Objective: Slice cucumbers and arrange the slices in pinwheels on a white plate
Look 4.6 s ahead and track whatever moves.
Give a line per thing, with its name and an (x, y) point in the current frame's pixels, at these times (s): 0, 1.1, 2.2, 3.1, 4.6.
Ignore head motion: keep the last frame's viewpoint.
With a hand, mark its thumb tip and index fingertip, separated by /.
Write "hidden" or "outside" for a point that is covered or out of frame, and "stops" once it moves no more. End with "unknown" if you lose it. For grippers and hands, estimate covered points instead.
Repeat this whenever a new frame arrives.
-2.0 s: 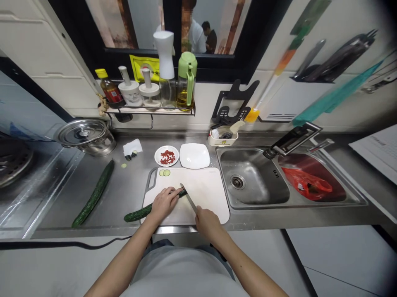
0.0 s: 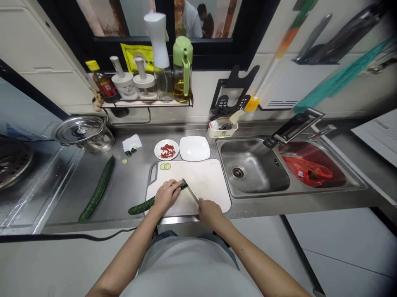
kitchen knife with black handle: (194, 196) (193, 194) (190, 190) stops
right hand: (202, 205)/(200, 205) (201, 204)/(198, 204) (197, 199)/(195, 199) stops

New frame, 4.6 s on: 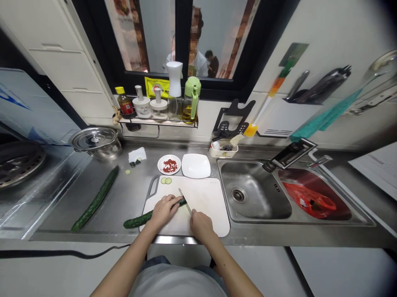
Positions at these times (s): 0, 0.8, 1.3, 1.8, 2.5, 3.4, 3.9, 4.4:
kitchen knife with black handle: (188, 207) (197, 209) (201, 209) (203, 211) (205, 207) (206, 205) (205, 201) (196, 200)
thin round cucumber slice: hidden hidden (187, 197) (187, 200) (172, 182) stops
left hand: (178, 204)/(182, 197) (179, 202)/(181, 194) (177, 196)/(178, 194) (185, 199)/(187, 198) (168, 182)/(170, 179) (170, 181)/(171, 181) (163, 188)/(164, 185) (179, 201)/(181, 198)
right hand: (195, 216)/(193, 216) (207, 218)/(203, 213) (209, 219)/(206, 206) (210, 219)/(207, 205) (215, 218)/(213, 206) (215, 217)/(212, 205) (212, 211)/(210, 206) (201, 207)/(200, 209)

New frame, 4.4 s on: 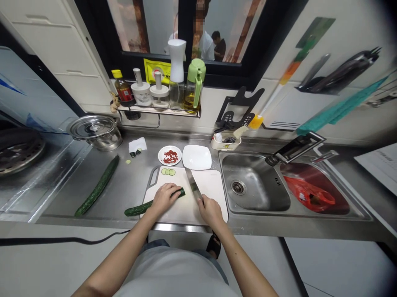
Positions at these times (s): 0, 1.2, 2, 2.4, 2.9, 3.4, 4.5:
kitchen knife with black handle: (197, 191) (190, 196) (194, 206) (194, 207) (193, 206) (193, 205) (191, 203)
right hand: (201, 198)/(200, 200) (196, 205)/(194, 205) (201, 216)/(198, 215) (201, 216)/(198, 216) (201, 215)/(197, 215) stops

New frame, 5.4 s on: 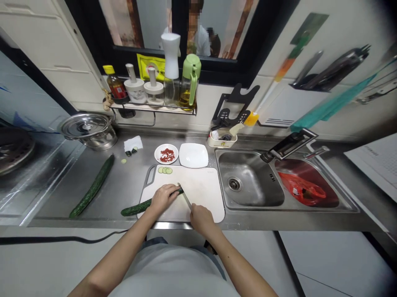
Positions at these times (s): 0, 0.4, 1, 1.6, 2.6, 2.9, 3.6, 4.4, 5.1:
kitchen knife with black handle: (187, 200) (189, 203) (188, 201) (188, 199) (186, 196) (188, 199) (187, 199) (190, 203) (200, 192)
right hand: (195, 212)/(193, 211) (196, 212)/(193, 211) (196, 210)/(193, 210) (195, 208)/(192, 207) (193, 204)/(190, 204) (195, 208)/(192, 207) (195, 209)/(192, 208) (198, 213)/(194, 212) (207, 198)/(204, 193)

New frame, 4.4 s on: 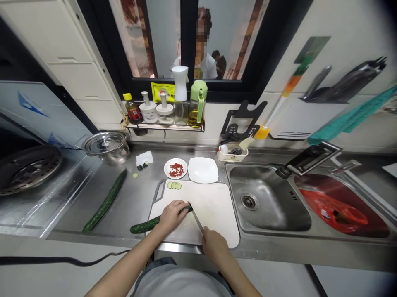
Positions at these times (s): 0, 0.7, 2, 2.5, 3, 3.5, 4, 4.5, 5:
kitchen knife with black handle: (198, 223) (209, 211) (210, 209) (212, 208) (213, 209) (211, 210) (209, 209) (203, 209) (196, 212)
thin round cucumber slice: hidden (195, 196) (183, 194) (181, 187) stops
left hand: (186, 209)/(190, 205) (182, 205)/(184, 202) (179, 193)/(180, 191) (176, 185)/(179, 183) (181, 187)/(180, 184) (173, 187)/(173, 183) (173, 202)/(173, 200) (183, 207)/(185, 205) (186, 209)/(188, 206)
right hand: (208, 235)/(204, 234) (218, 218)/(214, 212) (222, 219)/(218, 208) (222, 219)/(220, 209) (222, 219)/(220, 211) (221, 220)/(219, 212) (217, 218)/(216, 213) (208, 216)/(207, 218) (202, 221)/(202, 223)

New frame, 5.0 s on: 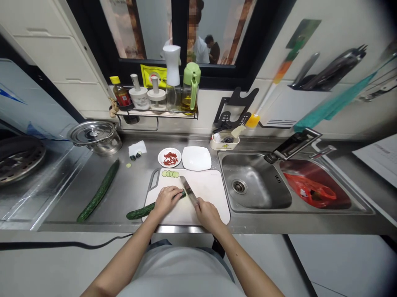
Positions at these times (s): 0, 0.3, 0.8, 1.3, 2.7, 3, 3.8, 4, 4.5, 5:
kitchen knife with black handle: (192, 196) (192, 197) (191, 200) (196, 209) (194, 208) stops
right hand: (197, 204)/(197, 205) (197, 205)/(197, 206) (198, 208)/(197, 209) (204, 219)/(201, 219) (203, 218)/(199, 218) (200, 215)/(197, 214) stops

